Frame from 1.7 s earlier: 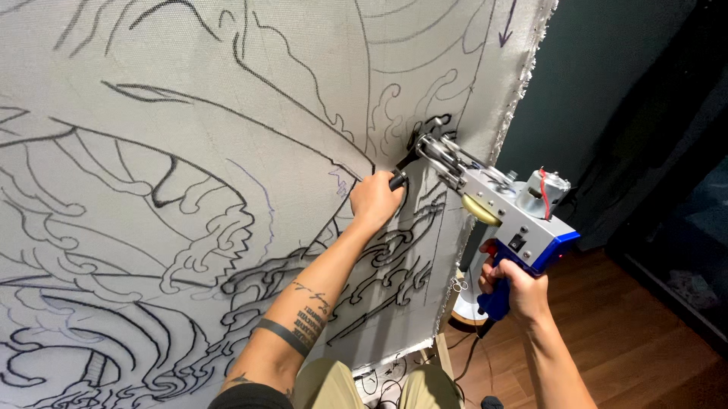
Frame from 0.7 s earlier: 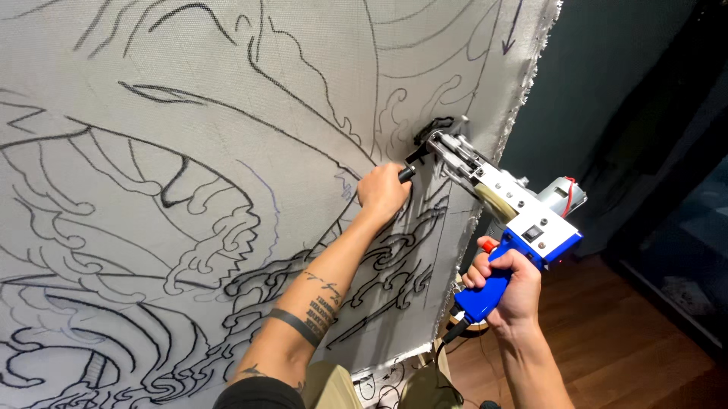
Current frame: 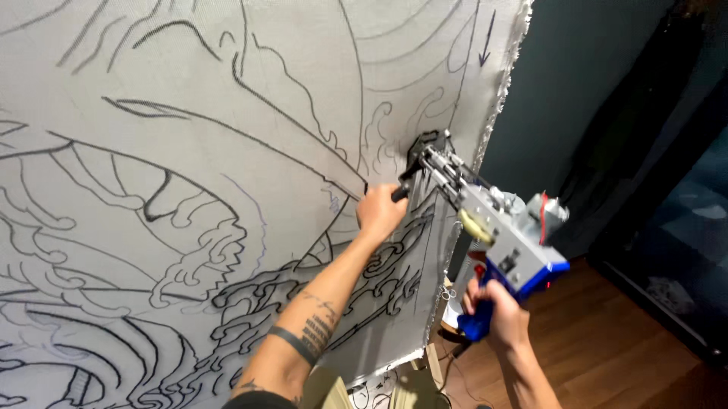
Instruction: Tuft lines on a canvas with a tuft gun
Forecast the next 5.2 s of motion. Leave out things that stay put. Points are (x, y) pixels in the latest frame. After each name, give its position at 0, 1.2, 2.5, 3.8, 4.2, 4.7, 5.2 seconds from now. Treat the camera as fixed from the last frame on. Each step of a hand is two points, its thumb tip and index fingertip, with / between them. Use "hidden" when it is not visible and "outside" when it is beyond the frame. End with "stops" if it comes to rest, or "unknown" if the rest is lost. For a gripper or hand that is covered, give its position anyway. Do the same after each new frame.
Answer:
silver and blue tufting gun: (489, 225) (379, 288) (394, 291) (518, 329) (510, 324) (517, 296) (517, 276)
left hand: (403, 199)/(398, 208) (320, 285)/(319, 302) (324, 302)/(328, 316) (436, 328)/(437, 308) (429, 315)/(434, 306) (440, 278)/(444, 270) (440, 249)/(437, 244)
right hand: (478, 291)/(479, 296) (448, 216)/(438, 200) (474, 337)/(444, 285) (539, 387)/(538, 365) (531, 381)/(533, 366) (532, 349)/(531, 335) (526, 333)/(535, 322)

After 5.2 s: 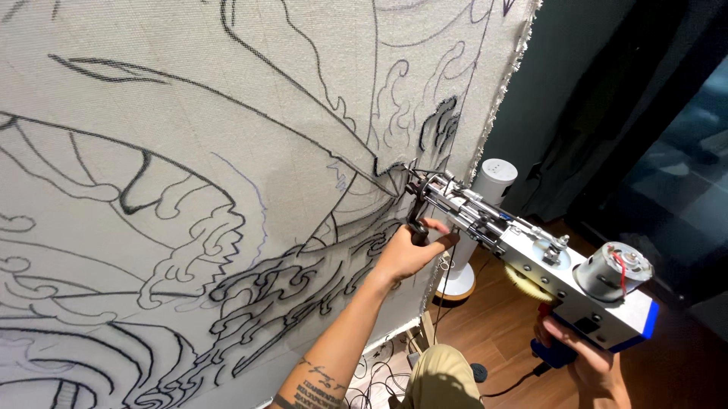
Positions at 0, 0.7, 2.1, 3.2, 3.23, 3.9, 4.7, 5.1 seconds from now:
silver and blue tufting gun: (537, 265) (533, 268) (520, 285) (496, 279) (495, 277) (487, 268) stops
left hand: (453, 239)/(447, 233) (451, 247)/(456, 245) (431, 246)/(419, 267) (409, 239)/(395, 258) (407, 237)/(394, 256) (407, 235)/(386, 248) (404, 230)/(389, 245) (405, 219)/(392, 243)
right hand: (547, 322)/(555, 310) (547, 324)/(547, 312) (523, 345)/(530, 367) (493, 339)/(492, 348) (491, 338)/(490, 345) (490, 337)/(496, 354) (490, 341)/(498, 371) (484, 336)/(491, 365)

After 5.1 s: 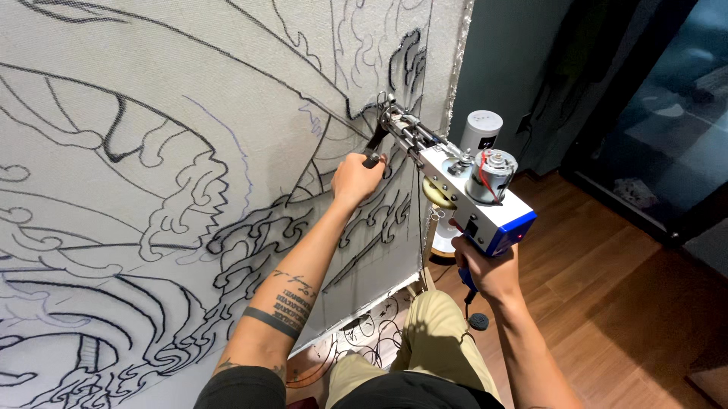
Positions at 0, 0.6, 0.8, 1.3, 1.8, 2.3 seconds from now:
silver and blue tufting gun: (454, 182) (457, 169) (456, 168) (454, 163) (450, 161) (452, 168)
left hand: (382, 156)/(371, 178) (380, 145)/(372, 166) stops
right hand: (451, 238)/(456, 259) (452, 225)/(453, 244) (450, 222)/(452, 243) (451, 224)/(453, 244) (446, 220)/(450, 240) (444, 230)/(450, 250)

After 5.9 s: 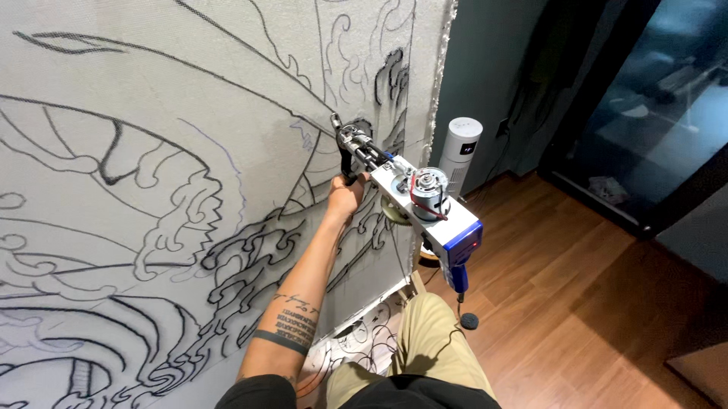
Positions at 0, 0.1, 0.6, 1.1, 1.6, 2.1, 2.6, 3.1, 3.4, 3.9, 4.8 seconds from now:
silver and blue tufting gun: (407, 198) (408, 199) (422, 212) (426, 211) (419, 211) (413, 205) (425, 197) (440, 201) (439, 195) (438, 197) (448, 208)
left hand: (366, 176)/(363, 187) (365, 177)/(364, 189) (370, 185)/(368, 198) (366, 184)/(363, 201) (374, 185)/(369, 199) (371, 180)/(369, 193) (369, 177)/(364, 192) (373, 191)/(369, 207) (372, 196)/(367, 212) (369, 197)/(365, 211) (399, 209)/(396, 196)
right hand: (661, 263)/(637, 117) (635, 271)/(613, 132) (447, 291)/(440, 246) (429, 263)/(434, 283) (423, 264)/(428, 287) (422, 259)/(426, 268) (432, 261)/(441, 284) (459, 262)/(475, 278) (470, 251)/(474, 254) (461, 253)/(466, 254) (464, 267)/(465, 262)

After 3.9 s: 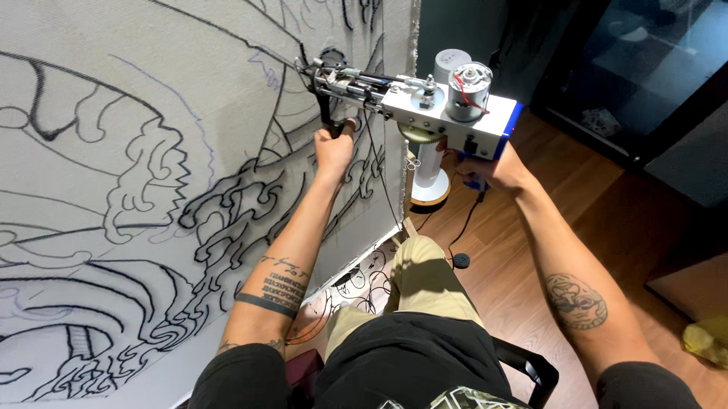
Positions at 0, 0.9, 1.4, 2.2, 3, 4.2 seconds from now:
silver and blue tufting gun: (424, 112) (435, 123) (438, 125) (440, 123) (437, 110) (410, 93)
left hand: (352, 125)/(349, 140) (383, 130)/(380, 119) (383, 132)/(381, 127) (379, 113)/(367, 131) (357, 101)/(346, 116) (343, 89)/(331, 110)
right hand: (450, 166)/(454, 166) (453, 183)/(454, 177) (452, 183)/(449, 170) (454, 192)/(453, 183) (441, 185)/(442, 182) (413, 163)/(409, 146)

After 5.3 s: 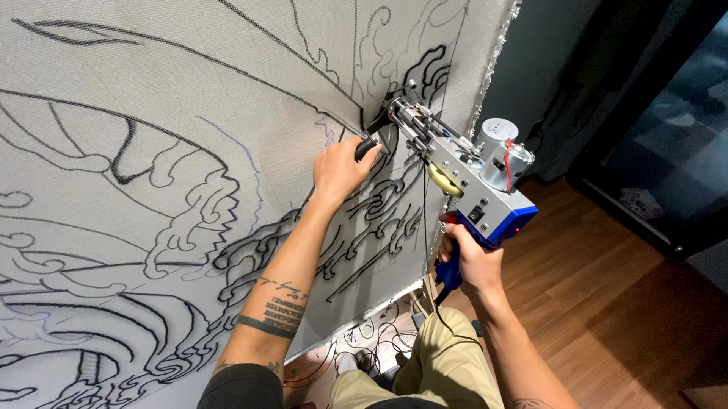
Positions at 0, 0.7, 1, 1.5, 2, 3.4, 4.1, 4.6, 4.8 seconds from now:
silver and blue tufting gun: (457, 169) (460, 161) (463, 158) (462, 154) (463, 147) (478, 132) (480, 127) stops
left hand: (378, 149)/(359, 159) (379, 144)/(360, 150) (380, 141)/(361, 149) (381, 138)/(361, 147) (381, 133)/(361, 145) (386, 126)/(367, 140) (388, 126)/(370, 141) stops
right hand: (446, 230)/(441, 227) (456, 226)/(452, 231) (462, 222)/(452, 227) (467, 221)/(470, 248) (474, 206)/(483, 187) (504, 198)/(497, 182) (497, 193)/(495, 181) (499, 192)/(493, 184) (497, 193)/(489, 189)

